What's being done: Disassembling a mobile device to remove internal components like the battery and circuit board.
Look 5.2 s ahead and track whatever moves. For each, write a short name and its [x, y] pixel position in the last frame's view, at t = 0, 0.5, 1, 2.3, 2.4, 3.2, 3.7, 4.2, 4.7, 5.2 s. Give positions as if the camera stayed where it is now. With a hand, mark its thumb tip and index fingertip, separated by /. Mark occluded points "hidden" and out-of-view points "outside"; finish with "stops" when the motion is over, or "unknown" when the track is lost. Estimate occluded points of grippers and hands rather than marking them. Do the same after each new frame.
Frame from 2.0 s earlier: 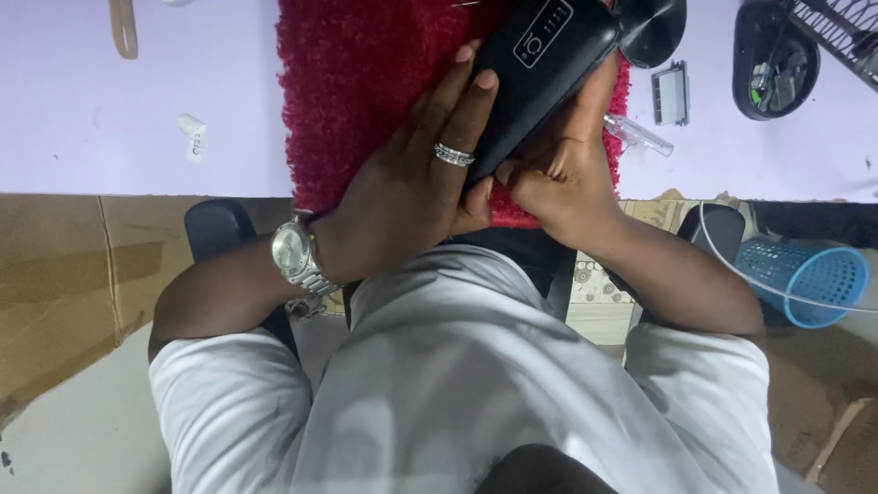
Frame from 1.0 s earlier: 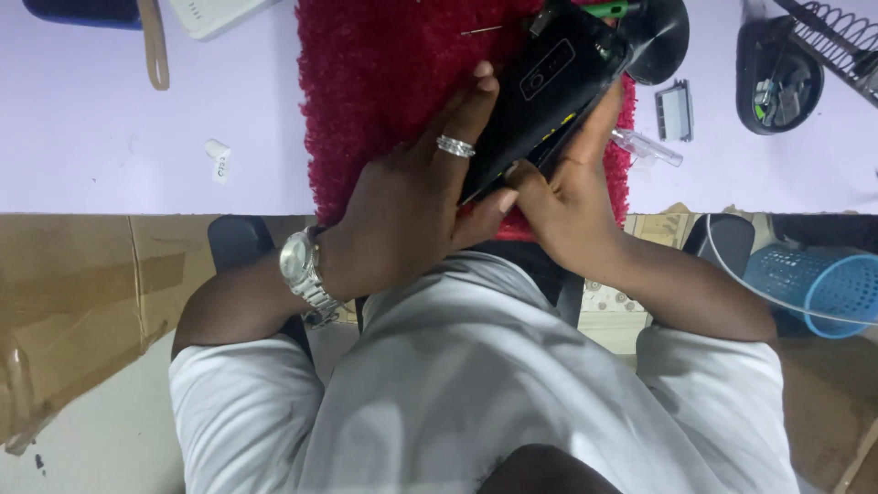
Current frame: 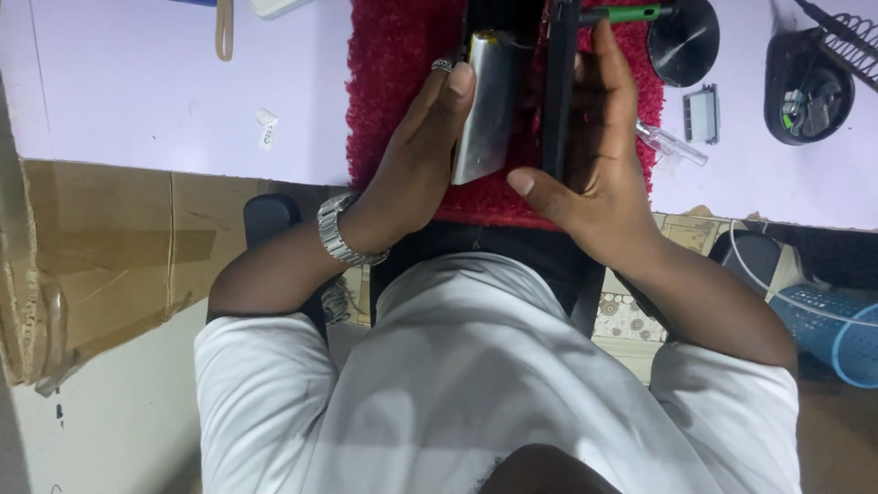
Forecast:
black power bank front cover: [466, 75] [455, 82] hidden [513, 83] [515, 82] [550, 97] [556, 94] [551, 95] [538, 104] [549, 130]
black power bank body with circuit board: [557, 85] [508, 99] [486, 103] [466, 82] [469, 83] [498, 106] [497, 115] [496, 116] [516, 149] [528, 193]
silver battery with yellow edges: [484, 107] [460, 102] hidden hidden hidden [519, 129] [550, 131] [546, 128] [526, 123] [547, 138]
left hand: [464, 72]/[506, 93] [478, 105]/[470, 121] [475, 109]/[484, 69] [436, 69]/[514, 24] [446, 72]/[541, 27] [458, 86]/[554, 53] [489, 97]/[462, 121] [472, 89]/outside [557, 167]/[528, 30] [537, 190]/[577, 42]
right hand: [511, 170]/[607, 31] [484, 185]/[566, 54] [530, 163]/[573, 98] [495, 157]/[562, 49] [502, 158]/[563, 50] [529, 173]/[601, 42] [574, 164]/[608, 25] [576, 165]/[607, 33] [563, 155]/[595, 32] [524, 158]/[622, 37]

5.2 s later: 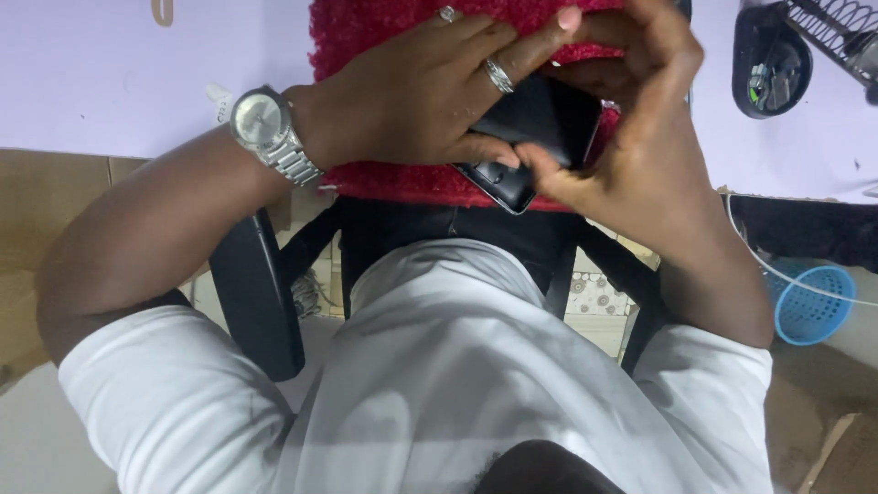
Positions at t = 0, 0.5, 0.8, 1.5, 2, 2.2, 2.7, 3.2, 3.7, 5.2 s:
black power bank front cover: [538, 113] [525, 90] [531, 92] [548, 115] [549, 117] [550, 118] [549, 118] [545, 108] [505, 109] [520, 116]
silver battery with yellow edges: [534, 121] [557, 137] hidden hidden hidden hidden hidden hidden hidden hidden
left hand: [524, 175]/[566, 18] [503, 141]/[532, 3] [503, 146]/[546, 33] [544, 180]/[563, 57] [540, 179]/[561, 59] [540, 176]/[558, 60] [540, 174]/[555, 60] [542, 163]/[550, 54] [491, 161]/[497, 33] [483, 181]/[507, 55]
right hand: [512, 142]/[618, 12] [565, 146]/[606, 37] [565, 142]/[598, 45] [556, 146]/[591, 64] [548, 144]/[586, 67] [558, 154]/[589, 70] [567, 157]/[589, 69] [570, 137]/[594, 45] [568, 140]/[554, 78] [573, 149]/[592, 67]

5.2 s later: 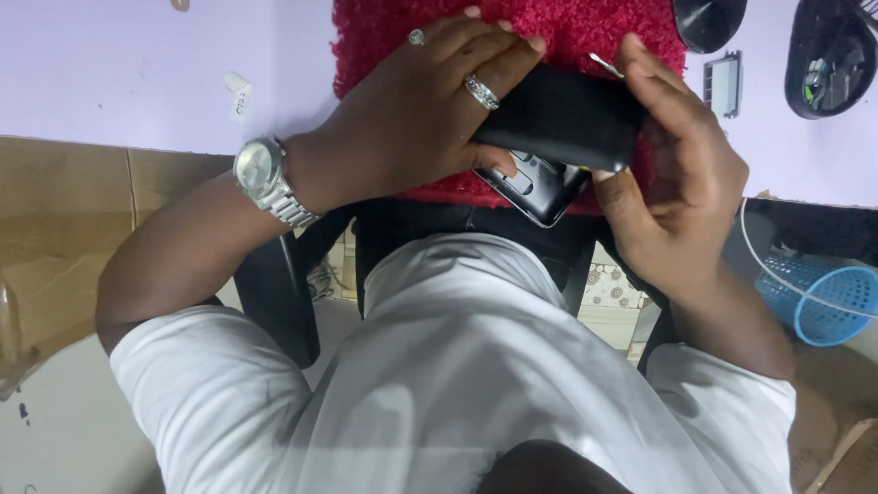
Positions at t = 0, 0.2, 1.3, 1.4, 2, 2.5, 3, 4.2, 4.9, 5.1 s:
black power bank front cover: [551, 117] [533, 115] [543, 125] [553, 115] [563, 105] [529, 129] [530, 135] [558, 187] [552, 191] [551, 192]
black power bank body with circuit board: [532, 182] [532, 182] [496, 139] [499, 135] [504, 135] [487, 153] [472, 145] [488, 163] stops
silver battery with yellow edges: hidden hidden [537, 148] [548, 135] [564, 134] [526, 168] hidden hidden hidden hidden
left hand: [506, 180]/[540, 48] [486, 177]/[497, 13] [534, 234]/[557, 217] [546, 237]/[570, 214] [538, 232]/[564, 219] [509, 243]/[540, 228] [501, 240]/[536, 221] [505, 266]/[506, 235] stops
right hand: [609, 157]/[636, 69] [599, 169]/[659, 63] [583, 198]/[584, 158] [597, 185]/[589, 158] [611, 182]/[600, 151] [544, 211]/[610, 91] [541, 196]/[585, 66] [540, 239]/[599, 140] [537, 245]/[594, 144] [536, 246]/[592, 145]

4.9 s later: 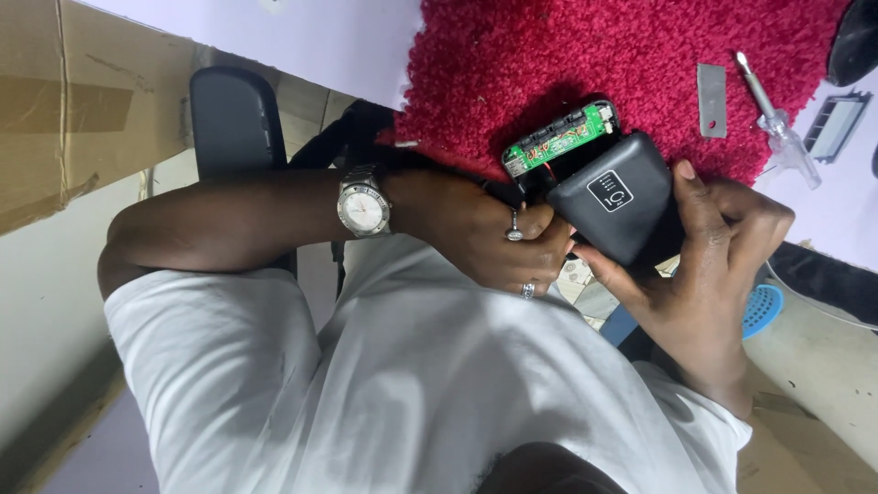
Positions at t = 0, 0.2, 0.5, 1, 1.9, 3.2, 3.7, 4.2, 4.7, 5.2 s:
black power bank front cover: [617, 199] [616, 200] [637, 176] [698, 187] [793, 142] [753, 175] [759, 175] [723, 190] [697, 197] [692, 199]
black power bank body with circuit board: [560, 154] [559, 156] [556, 137] [704, 281] stops
silver battery with yellow edges: hidden hidden hidden hidden [793, 193] [752, 224] [753, 228] [724, 242] [690, 251] [685, 252]
clear-handled tester screwdriver: [778, 123] [778, 123] [778, 123] [778, 123] [836, 127] outside [820, 251] [824, 284] [801, 248] [790, 247]
left hand: [544, 276]/[554, 239] [544, 272]/[553, 236] [550, 270]/[580, 236] [652, 280]/[698, 104] [756, 196]/[820, 104] [694, 249]/[781, 151] [696, 251]/[790, 147] [658, 270]/[764, 164] [650, 270]/[723, 169] [654, 263]/[711, 165]
right hand: [577, 250]/[690, 163] [576, 251]/[687, 164] [595, 228]/[762, 140] [618, 207]/[823, 68] [804, 231]/[855, 155] outside [839, 257]/outside [797, 299]/[836, 255] [808, 220]/[810, 235] [794, 216]/[789, 232]

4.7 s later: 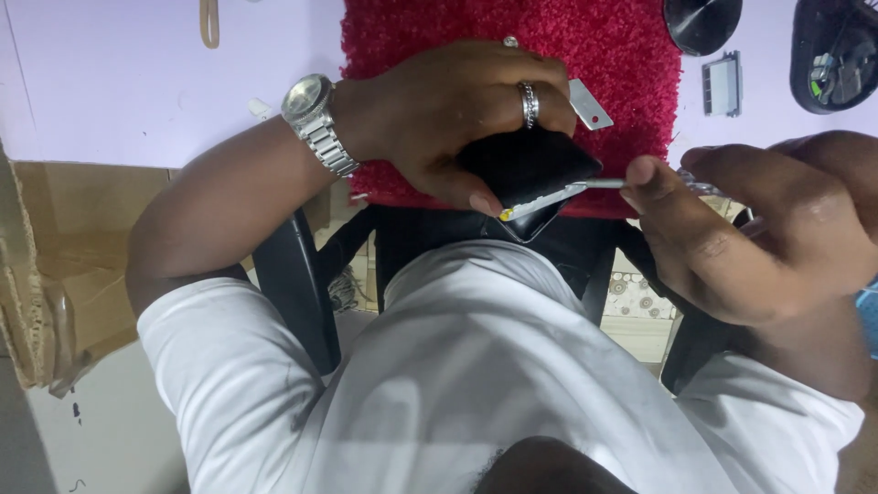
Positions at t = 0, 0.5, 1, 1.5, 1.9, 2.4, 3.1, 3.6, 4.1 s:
black power bank front cover: [528, 165] [529, 168] [531, 161] [531, 171] [532, 174] [540, 171] [464, 76] [415, 108] [428, 141]
black power bank body with circuit board: [530, 222] [530, 222] [530, 222] [530, 222] [530, 222] [530, 222] [530, 222] [530, 222] [496, 207]
silver battery with yellow edges: [538, 203] [538, 205] [543, 200] [549, 207] [547, 214] [503, 185] [503, 185] [503, 185] [510, 192]
clear-handled tester screwdriver: [658, 182] [657, 185] [656, 195] [648, 188] [645, 192] [674, 195] [650, 72] [659, 81] [659, 81]
left hand: [491, 219]/[564, 143] [495, 214]/[557, 143] [505, 213]/[559, 135] [505, 228]/[558, 140] [499, 231]/[555, 138] [502, 233]/[570, 127] outside/[553, 13] [409, 17]/[507, 47] [373, 56]/[429, 63]
right hand: [641, 158]/[646, 169] [638, 160]/[643, 173] [645, 186]/[644, 180] [619, 178]/[624, 182] [610, 183]/[616, 183] [666, 186]/[679, 177] [646, 69]/[660, 56] [507, 251]/[566, 130] [491, 236]/[544, 144]

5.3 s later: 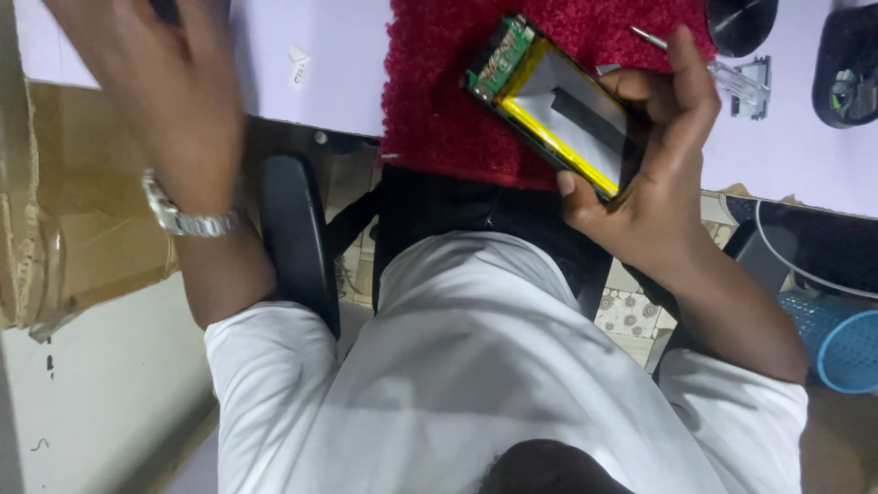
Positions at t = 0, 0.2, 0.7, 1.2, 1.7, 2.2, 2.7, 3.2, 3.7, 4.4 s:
black power bank body with circuit board: [557, 110] [548, 62] [481, 96] [504, 113] [557, 105] [557, 119] [532, 131] [529, 135] [513, 143] [507, 140]
silver battery with yellow edges: [571, 118] [558, 65] [483, 121] [507, 133] hidden hidden hidden hidden hidden hidden
left hand: outside [401, 74]/[428, 89] [421, 88]/[530, 79] [442, 151]/[462, 179] [527, 212]/[486, 97] [527, 187]/[481, 84] [504, 163]/[467, 76] [506, 165]/[467, 79] [505, 130]/[498, 63] [509, 167]/[493, 56]
right hand: [564, 171]/[686, 36] [542, 119]/outside [445, 208]/[539, 150] [457, 202]/[547, 141] [597, 185]/[545, 142] [579, 207]/[554, 132] [584, 197]/[521, 157] [575, 204]/[512, 167] [538, 213]/[508, 170] [541, 209]/[510, 173]

